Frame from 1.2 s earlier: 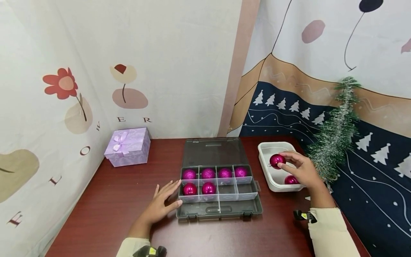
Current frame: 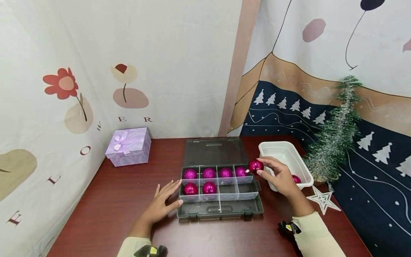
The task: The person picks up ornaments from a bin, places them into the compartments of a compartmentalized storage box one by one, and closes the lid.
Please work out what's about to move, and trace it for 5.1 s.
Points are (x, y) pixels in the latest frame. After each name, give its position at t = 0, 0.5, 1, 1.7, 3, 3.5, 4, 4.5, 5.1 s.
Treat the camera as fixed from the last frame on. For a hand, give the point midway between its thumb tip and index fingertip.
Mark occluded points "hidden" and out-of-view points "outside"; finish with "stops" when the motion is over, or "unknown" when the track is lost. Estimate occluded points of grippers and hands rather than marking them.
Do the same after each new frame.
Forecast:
shiny magenta ball ornament: (256, 167) (243, 173) (237, 175) (230, 183) (227, 188) stops
right hand: (253, 167) (240, 173) (233, 176) (226, 184) (229, 184) (247, 175) (269, 167) (277, 167) (278, 174)

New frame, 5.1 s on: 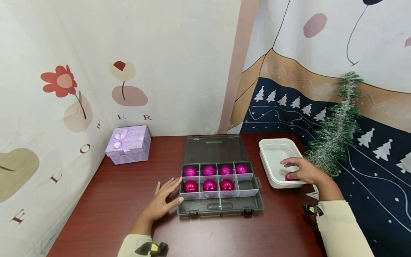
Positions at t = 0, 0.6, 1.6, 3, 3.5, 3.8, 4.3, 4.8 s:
shiny magenta ball ornament: (292, 177) (290, 176) (282, 166) (284, 154) (276, 156) (265, 163) (255, 169) (251, 174)
right hand: (278, 171) (278, 173) (274, 164) (275, 156) (269, 157) (260, 161) (251, 168) (245, 174)

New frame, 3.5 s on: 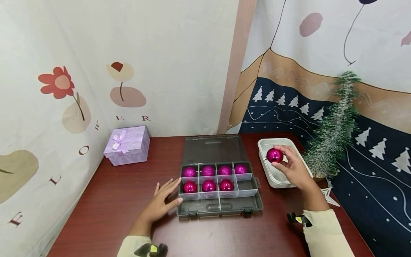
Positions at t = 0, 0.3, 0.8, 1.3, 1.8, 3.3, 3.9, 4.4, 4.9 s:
shiny magenta ball ornament: (275, 156) (264, 162) (254, 169) (250, 174) (247, 178) (243, 183) stops
left hand: (176, 190) (175, 190) (175, 190) (175, 190) (175, 190) (175, 188) (179, 170) stops
right hand: (268, 157) (259, 161) (250, 168) (244, 174) (241, 178) (239, 179) (238, 164) stops

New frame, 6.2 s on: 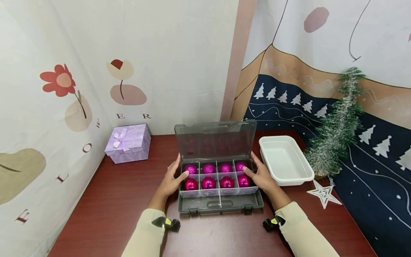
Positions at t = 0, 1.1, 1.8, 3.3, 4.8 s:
left hand: (177, 164) (175, 166) (172, 170) (180, 192) (183, 200)
right hand: (243, 159) (253, 152) (251, 164) (246, 188) (244, 199)

